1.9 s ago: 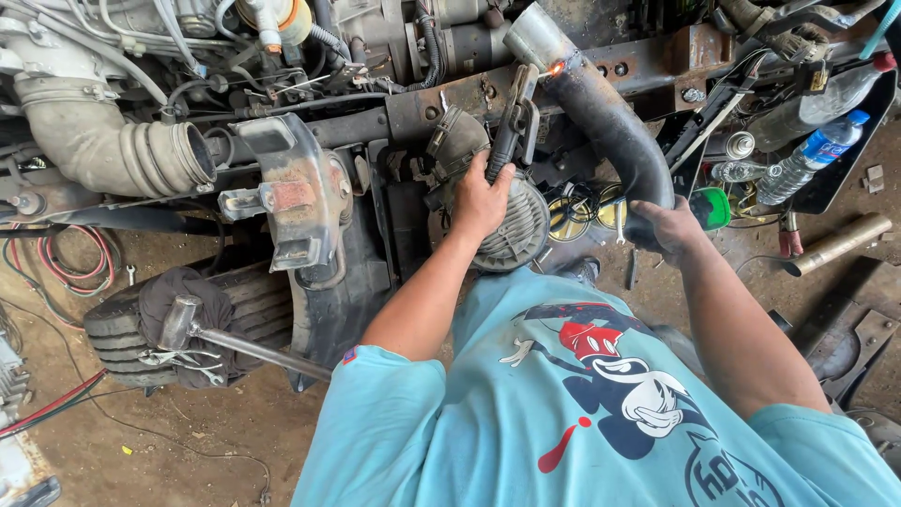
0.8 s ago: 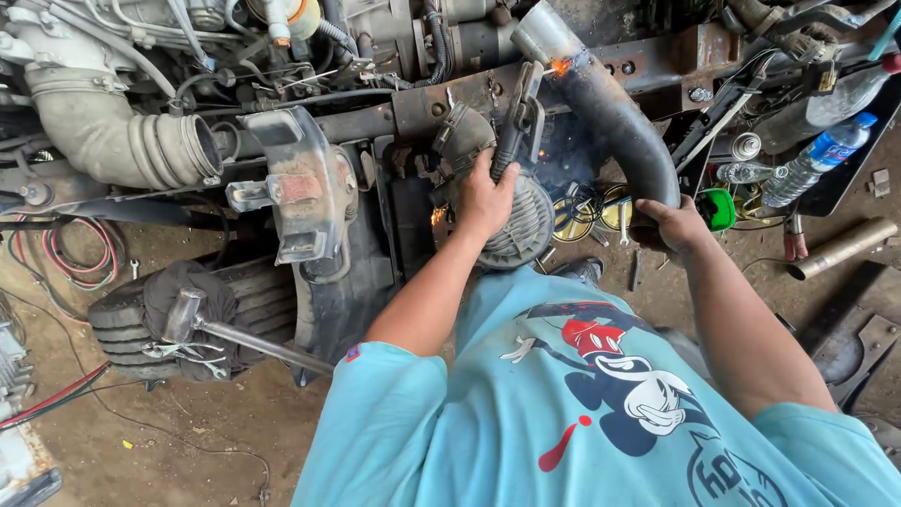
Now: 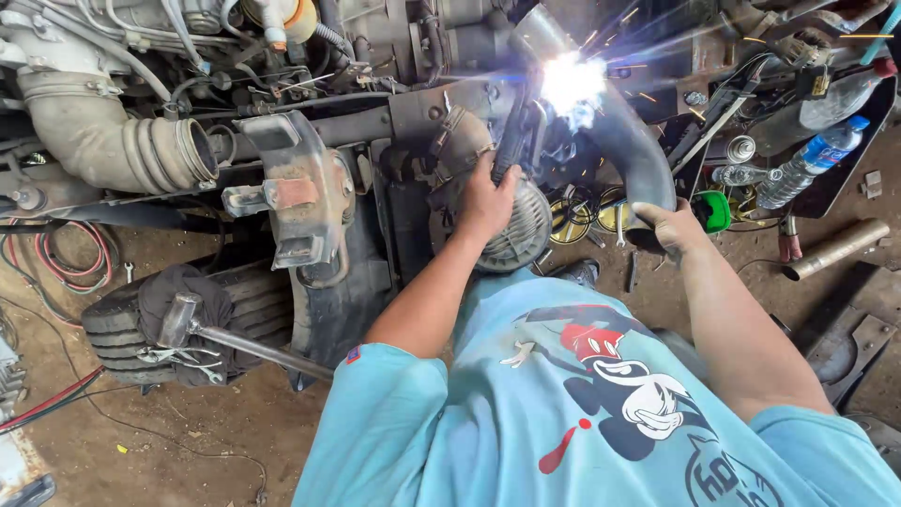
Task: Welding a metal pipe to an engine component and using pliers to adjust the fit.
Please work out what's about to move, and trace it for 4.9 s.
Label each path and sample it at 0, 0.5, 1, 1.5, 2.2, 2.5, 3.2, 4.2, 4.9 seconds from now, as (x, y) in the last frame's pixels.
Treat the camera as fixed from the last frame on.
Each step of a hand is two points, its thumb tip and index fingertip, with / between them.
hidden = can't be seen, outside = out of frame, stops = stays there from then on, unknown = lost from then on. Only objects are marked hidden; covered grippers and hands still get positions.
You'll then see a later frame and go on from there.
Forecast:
black-handled welding electrode holder: (518, 127) (480, 117) (506, 118) (529, 116) (530, 115) (533, 116) (528, 112) stops
left hand: (516, 168)/(504, 153) (486, 163)/(470, 154) (500, 168)/(486, 153) (521, 161)/(506, 149) (520, 157)/(505, 145) (523, 156)/(508, 144) (517, 155)/(502, 141) stops

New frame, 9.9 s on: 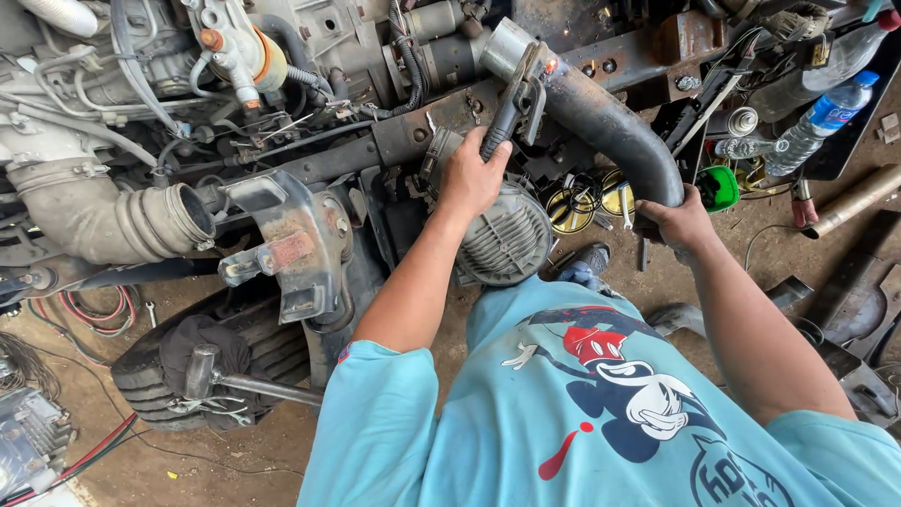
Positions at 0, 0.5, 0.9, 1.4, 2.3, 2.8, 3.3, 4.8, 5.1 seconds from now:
black-handled welding electrode holder: (518, 100) (519, 103) (516, 97) (516, 102) (469, 132) (216, 398) (219, 419) (381, 227) (381, 227)
curved dark metal pipe with shiny end: (608, 118) (608, 120) (607, 117) (605, 118) (586, 128) (579, 140) (572, 143) hidden hidden
left hand: (507, 142)/(493, 131) (510, 144)/(494, 132) (505, 143)/(488, 129) (507, 145)/(491, 133) (474, 174)/(458, 164) (319, 340)/(291, 323) (309, 322)/(290, 332) (441, 358)/(446, 358) (421, 328)/(434, 333)
right hand: (639, 204)/(674, 187) (639, 204)/(675, 186) (639, 203)/(673, 185) (639, 203)/(674, 185) (642, 195)/(658, 187) (638, 187)/(663, 175) (624, 185)/(633, 181) (527, 158)/(526, 156) (584, 192)/(584, 193)

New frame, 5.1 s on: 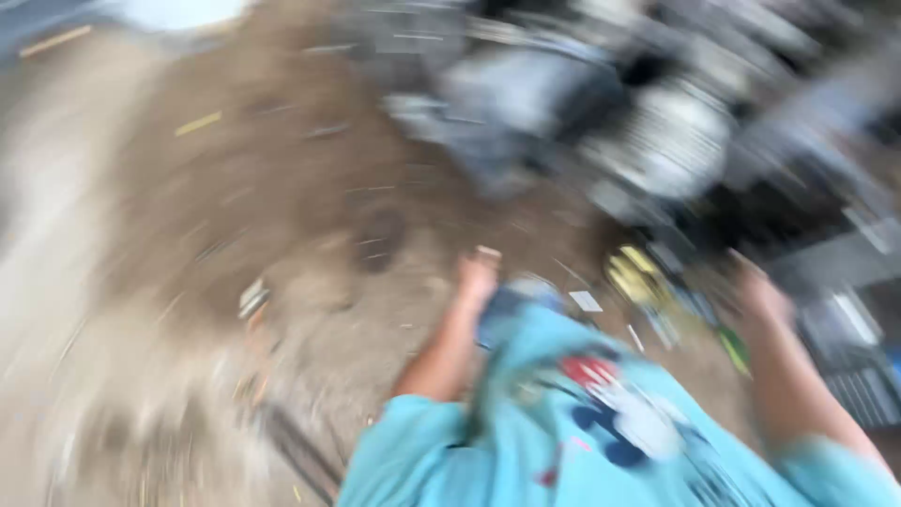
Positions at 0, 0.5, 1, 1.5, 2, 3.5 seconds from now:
left hand: (494, 249)/(493, 266) (516, 234)/(508, 251) (704, 240)/(714, 250) (811, 359)/(837, 327) (561, 311)/(547, 317) (443, 352)/(451, 351)
right hand: (710, 290)/(702, 296) (663, 387)/(662, 389) (758, 297)/(743, 266) (868, 356)/(799, 303) (659, 438)/(652, 424) unknown

